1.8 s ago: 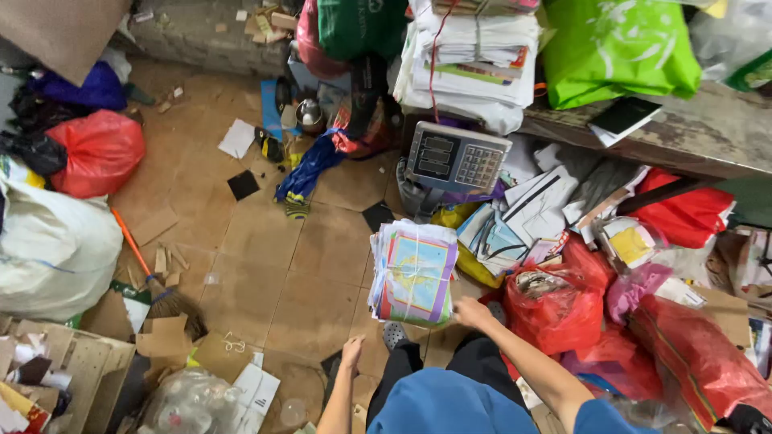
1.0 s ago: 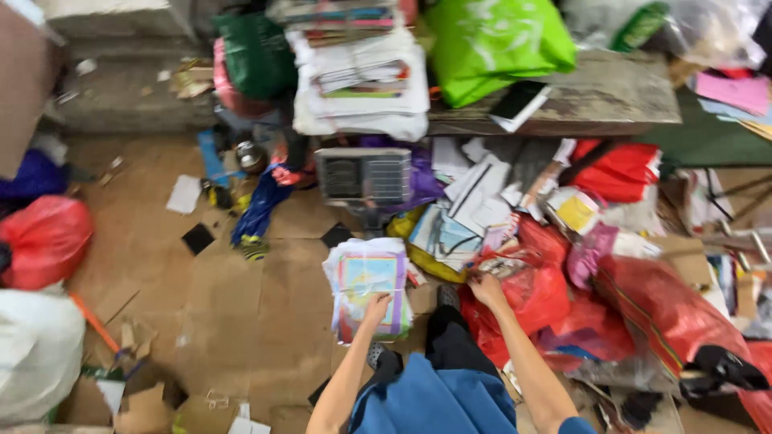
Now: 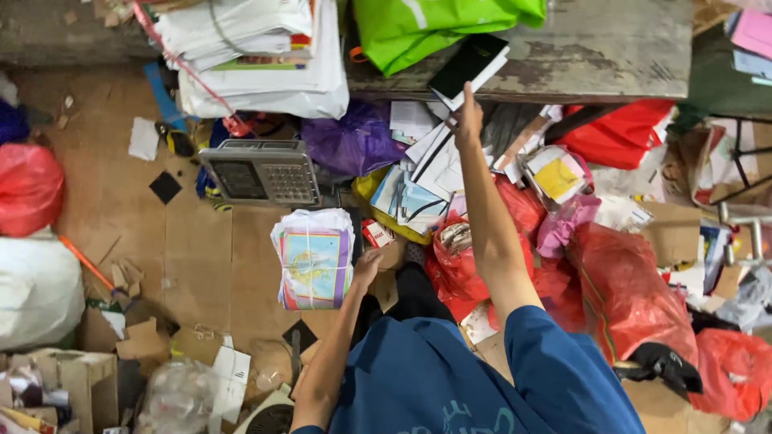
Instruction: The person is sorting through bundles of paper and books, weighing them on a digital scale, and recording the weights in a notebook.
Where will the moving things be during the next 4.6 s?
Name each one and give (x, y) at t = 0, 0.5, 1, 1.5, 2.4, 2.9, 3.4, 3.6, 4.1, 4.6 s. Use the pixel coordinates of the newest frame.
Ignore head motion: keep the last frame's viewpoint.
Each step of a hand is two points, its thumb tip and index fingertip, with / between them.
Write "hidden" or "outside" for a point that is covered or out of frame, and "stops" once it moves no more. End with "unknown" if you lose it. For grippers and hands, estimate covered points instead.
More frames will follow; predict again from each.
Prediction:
small black notebook: (469, 70) (486, 63) (417, 145) (319, 235) (278, 262) (303, 248) (294, 255) (310, 270) (329, 256) (313, 249)
left hand: (382, 253)/(382, 248) (377, 261)/(374, 256) (372, 246)/(375, 239) (304, 239)/(312, 236) (270, 259)/(281, 255) (284, 248)/(299, 250) (282, 254)/(282, 244) (299, 280)/(295, 267) (316, 284)/(312, 271) (311, 280)/(304, 266)
right hand: (470, 84)/(461, 104) (474, 80)/(476, 84) (417, 173)/(422, 165) (317, 267)/(322, 254) (276, 295)/(284, 281) (301, 231)/(306, 206) (297, 274)/(303, 257) (313, 286)/(320, 271) (337, 271)/(351, 258) (334, 271)/(345, 252)

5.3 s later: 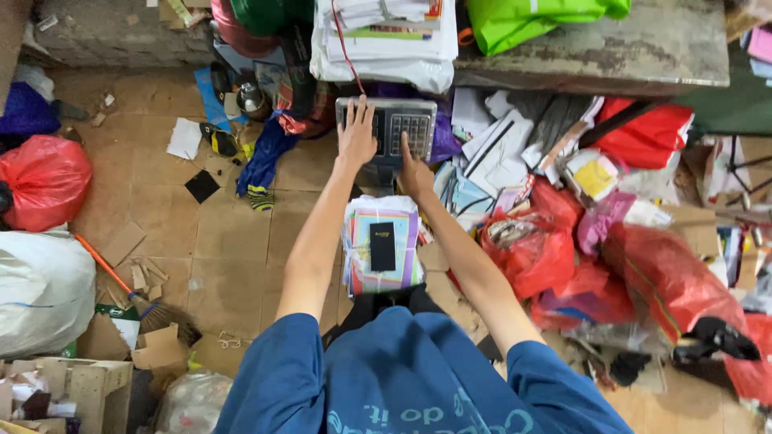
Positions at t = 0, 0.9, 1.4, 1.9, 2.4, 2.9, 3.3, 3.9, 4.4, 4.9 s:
left hand: (374, 138)/(372, 105) (363, 160)/(366, 116) (358, 158)/(363, 115) (356, 159)/(361, 117) (362, 155)/(365, 115) (352, 153)/(359, 106) stops
right hand: (399, 175)/(407, 134) (393, 176)/(401, 135) (375, 175)/(383, 136) (379, 176)/(386, 135) (385, 169)/(390, 128) (387, 167)/(391, 127) (386, 173)/(391, 135) (377, 168)/(377, 132) (378, 165)/(383, 128) (379, 165)/(383, 126)

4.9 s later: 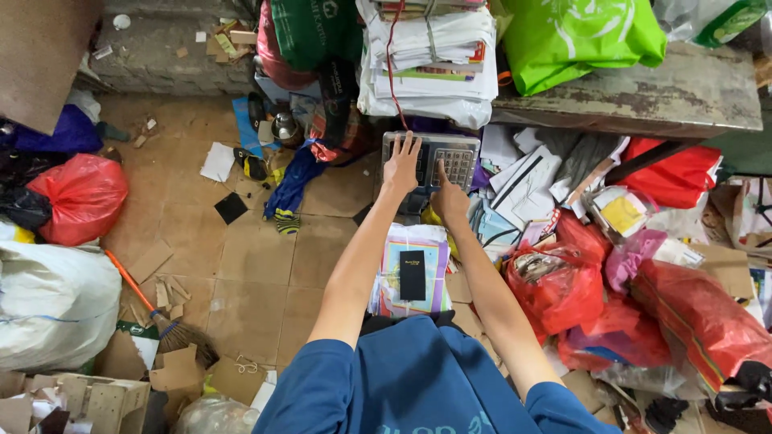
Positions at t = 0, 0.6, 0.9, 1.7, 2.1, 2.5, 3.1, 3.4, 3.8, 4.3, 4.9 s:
left hand: (408, 179)/(419, 136) (408, 180)/(419, 138) (407, 177)/(418, 134) (414, 172)/(424, 129) (409, 177)/(416, 133) (420, 185)/(427, 157) (429, 199)/(427, 166) (427, 196)/(428, 167) (429, 197)/(429, 167) (427, 192)/(432, 165) (426, 189)/(432, 165)
right hand: (436, 194)/(443, 156) (442, 196)/(450, 160) (441, 198)/(448, 163) (443, 193)/(453, 159) (449, 196)/(458, 158) (444, 195)/(452, 160) (441, 195)/(444, 163) (442, 195)/(444, 161) (439, 195)/(445, 161) (442, 190)/(446, 158) (451, 187)/(445, 159)

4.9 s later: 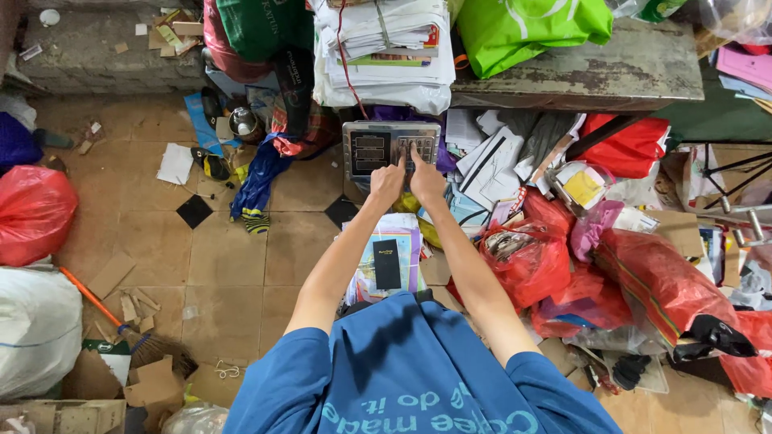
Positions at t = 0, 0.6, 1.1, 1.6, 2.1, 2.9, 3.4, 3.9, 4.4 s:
left hand: (396, 174)/(401, 150) (392, 179)/(400, 147) (394, 180)/(400, 150) (395, 183)/(399, 149) (397, 180)/(402, 149) (398, 185)/(401, 151) (401, 186)/(402, 155) (375, 147)/(378, 120) (365, 154)/(369, 107)

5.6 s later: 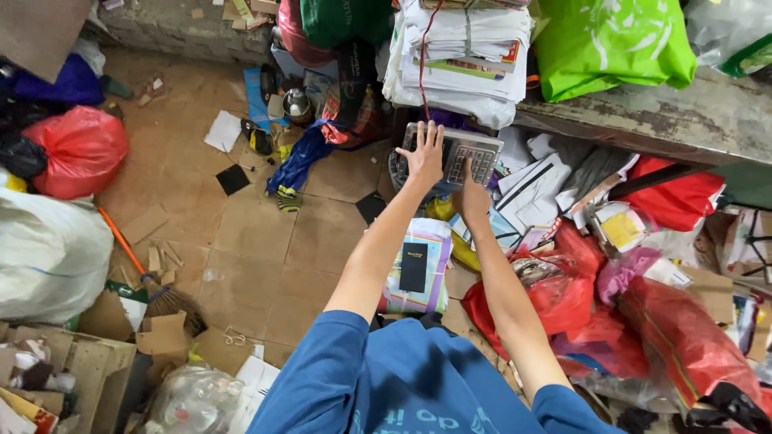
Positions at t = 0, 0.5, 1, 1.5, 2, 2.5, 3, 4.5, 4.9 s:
left hand: (435, 164)/(440, 124) (436, 170)/(448, 125) (438, 175)/(450, 127) (449, 169)/(452, 125) (449, 164)/(453, 123) (450, 161)/(453, 121) (448, 159)/(451, 119) (431, 165)/(444, 119) (428, 167)/(438, 121)

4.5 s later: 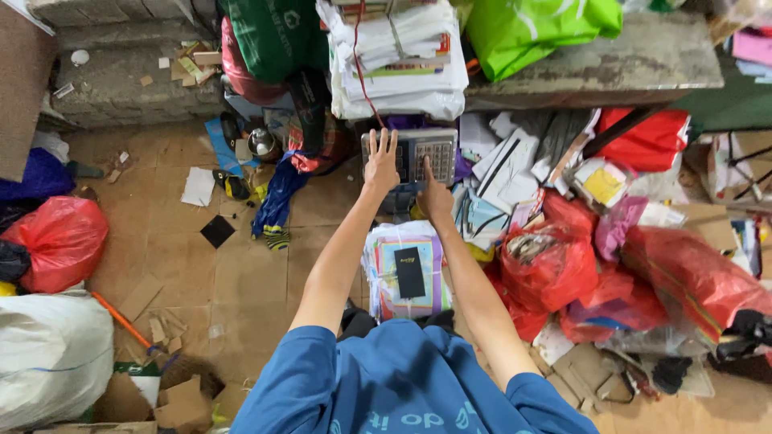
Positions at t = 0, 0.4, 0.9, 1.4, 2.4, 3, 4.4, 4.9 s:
left hand: (395, 172)/(395, 127) (393, 176)/(390, 130) (400, 180)/(385, 140) (398, 179)/(387, 137) (399, 179)/(389, 136) (399, 181)/(389, 138) (401, 184)/(390, 140) (400, 192)/(406, 159)
right hand: (423, 189)/(430, 153) (420, 193)/(424, 155) (421, 201)/(424, 162) (426, 199)/(427, 161) (424, 200)/(429, 161) (421, 199)/(427, 160) (416, 204)/(425, 166) (420, 209)/(425, 174)

